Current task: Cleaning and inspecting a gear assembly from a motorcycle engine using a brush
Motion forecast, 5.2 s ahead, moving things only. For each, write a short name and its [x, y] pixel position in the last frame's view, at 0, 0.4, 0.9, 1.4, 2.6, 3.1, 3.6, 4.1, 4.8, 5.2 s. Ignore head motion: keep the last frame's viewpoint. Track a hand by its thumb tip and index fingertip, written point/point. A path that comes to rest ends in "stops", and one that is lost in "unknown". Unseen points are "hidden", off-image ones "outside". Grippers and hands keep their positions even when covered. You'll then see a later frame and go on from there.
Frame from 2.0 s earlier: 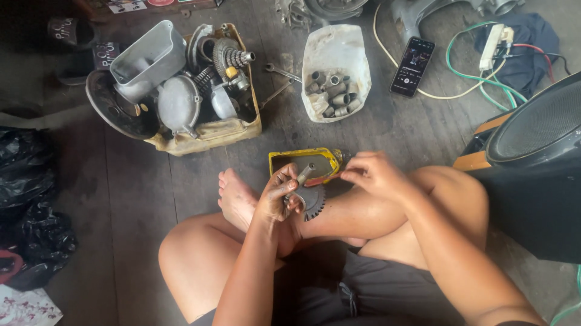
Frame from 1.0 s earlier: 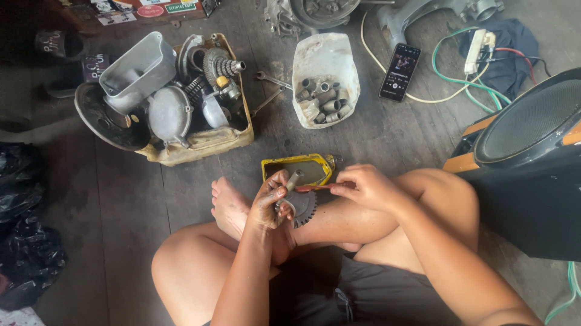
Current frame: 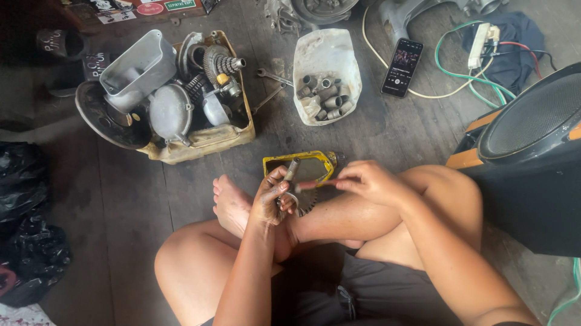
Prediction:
metal shaft with toothed sector gear: [293, 192] [292, 193] [295, 192] [295, 190] [291, 185] [283, 185] [290, 190] [291, 191] [294, 193] [296, 194]
red toothbrush: [321, 183] [323, 194] [325, 182] [327, 179] [307, 166] [309, 188] [319, 187] [321, 180] [322, 194] [325, 184]
left hand: [285, 182]/[286, 178] [286, 181]/[286, 179] [286, 182]/[286, 178] [286, 179]/[286, 177] [274, 169]/[292, 178] [274, 170]/[290, 180] [282, 173]/[290, 187] [284, 172]/[288, 189] [292, 176]/[292, 193] [291, 175]/[294, 191]
right hand: [337, 187]/[339, 186] [335, 195]/[339, 196] [343, 185]/[344, 187] [345, 183]/[344, 185] [320, 176]/[319, 172] [328, 189]/[327, 190] [338, 187]/[339, 188] [341, 182]/[340, 184] [340, 195]/[341, 198] [345, 185]/[346, 187]

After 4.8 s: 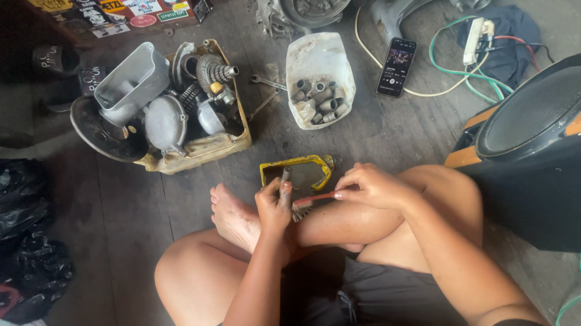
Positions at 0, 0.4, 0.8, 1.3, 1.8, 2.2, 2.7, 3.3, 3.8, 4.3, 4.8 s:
red toothbrush: [320, 197] [322, 186] [320, 199] [318, 199] [319, 199] [322, 182] [317, 188] [320, 188] [318, 187] [314, 186] [313, 200]
left hand: [288, 180]/[289, 197] [287, 178]/[291, 194] [288, 179]/[291, 194] [288, 179]/[292, 195] [290, 178]/[290, 196] [291, 177]/[291, 195] [289, 179]/[295, 198] [274, 181]/[295, 196] [278, 183]/[304, 195] [275, 172]/[292, 182] [267, 176]/[292, 191]
right hand: [337, 197]/[338, 199] [342, 186]/[343, 188] [338, 196]/[337, 197] [336, 199]/[336, 201] [335, 198]/[336, 200] [341, 182]/[341, 183] [333, 186]/[334, 186] [338, 186]/[338, 187] [334, 186]/[334, 185] [329, 186]/[330, 185] [330, 201]/[332, 201]

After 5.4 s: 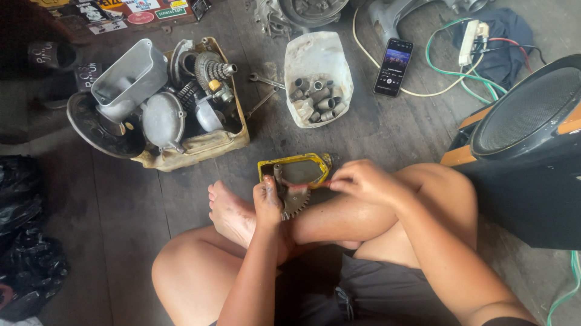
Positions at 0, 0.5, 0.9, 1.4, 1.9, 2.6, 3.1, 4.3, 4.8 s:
metal shaft with toothed sector gear: [289, 196] [287, 194] [284, 196] [286, 192] [285, 193] [288, 184] [286, 180] [291, 181] [292, 181]
red toothbrush: [314, 186] [315, 186] [311, 195] [313, 185] [314, 190] [308, 181] [306, 177] [313, 162] [315, 165]
left hand: [266, 175]/[285, 194] [267, 173]/[290, 186] [265, 173]/[287, 185] [271, 171]/[289, 185] [270, 173]/[289, 185] [271, 168]/[294, 184] [265, 165]/[288, 177] [275, 165]/[295, 174] [271, 167]/[293, 173]
right hand: [333, 186]/[333, 188] [334, 188]/[334, 191] [331, 197]/[333, 198] [332, 186]/[332, 190] [333, 191]/[334, 195] [325, 183]/[326, 184] [324, 182]/[326, 178] [329, 169]/[332, 170] [331, 173]/[333, 173]

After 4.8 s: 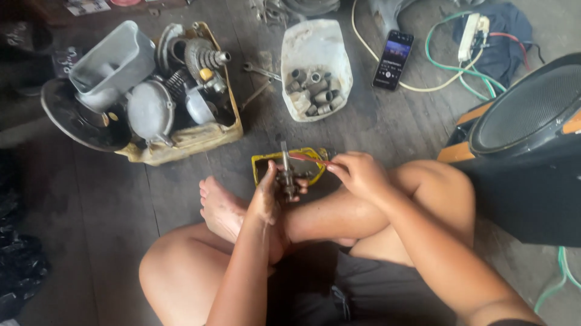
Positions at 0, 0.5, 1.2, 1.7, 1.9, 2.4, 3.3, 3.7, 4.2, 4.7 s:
metal shaft with toothed sector gear: [290, 177] [292, 171] [288, 171] [274, 167] [280, 169] [287, 172] [287, 176] [288, 178] [282, 173] [294, 181]
red toothbrush: [314, 160] [309, 175] [306, 176] [307, 172] [309, 168] [309, 172] [306, 174] [305, 170] [308, 169] [310, 157]
left hand: [269, 161]/[291, 168] [278, 164]/[296, 178] [303, 181]/[281, 153] [294, 175]/[276, 158] [297, 176]/[279, 154] [298, 178]/[283, 155] [295, 186]/[281, 156] [273, 180]/[274, 150] [273, 176]/[268, 147] [300, 193]/[291, 152]
right hand: [331, 169]/[332, 169] [327, 185]/[328, 186] [319, 181]/[317, 188] [323, 181]/[323, 181] [321, 178]/[322, 178] [323, 181]/[315, 177] [323, 183]/[313, 177] [325, 180]/[315, 176] [325, 178]/[315, 174] [306, 178]/[301, 173]

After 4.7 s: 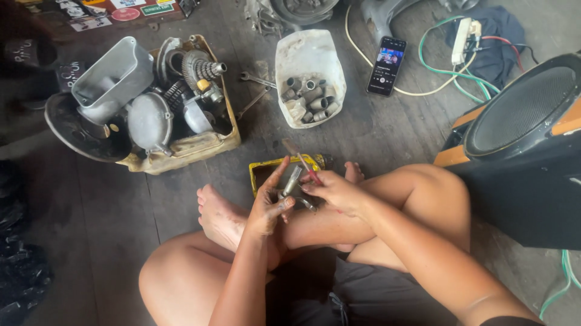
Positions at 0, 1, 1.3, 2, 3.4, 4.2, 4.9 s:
metal shaft with toothed sector gear: [290, 188] [277, 193] [277, 194] [278, 196] [281, 183] [286, 178] [285, 178]
red toothbrush: [305, 164] [300, 199] [303, 200] [307, 182] [297, 184] [314, 157] [301, 180]
left hand: [295, 201]/[286, 160] [262, 178]/[278, 186] [263, 180]/[280, 188] [268, 178]/[280, 189] [260, 169]/[287, 181] [274, 170]/[289, 183] [270, 167]/[289, 180]
right hand: [301, 185]/[297, 180] [318, 193]/[322, 201] [320, 197]/[323, 203] [328, 181]/[330, 187] [311, 186]/[315, 185] [331, 169]/[332, 169] [320, 188]/[321, 188]

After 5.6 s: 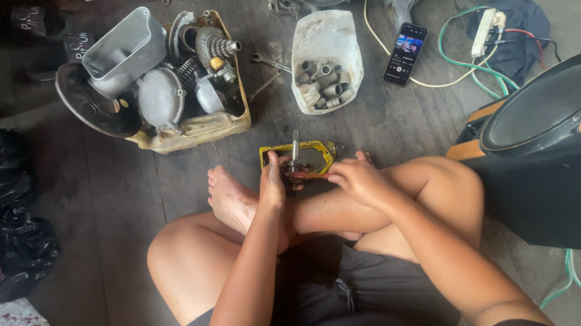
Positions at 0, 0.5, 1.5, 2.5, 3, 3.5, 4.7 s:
metal shaft with toothed sector gear: [296, 165] [293, 164] [291, 168] [283, 168] [287, 173] [288, 180] [293, 186]
red toothbrush: [311, 176] [318, 164] [306, 168] [312, 166] [309, 174] [306, 181] [304, 184]
left hand: [272, 150]/[298, 156] [272, 153]/[295, 154] [276, 155]/[293, 170] [269, 159]/[279, 166] [277, 163]/[290, 163] [273, 171]/[292, 155] [276, 178]/[296, 168]
right hand: [329, 179]/[329, 180] [337, 167]/[338, 167] [322, 171]/[322, 172] [331, 167]/[332, 167] [329, 174]/[327, 175] [325, 176]/[327, 179] [323, 179]/[321, 179]

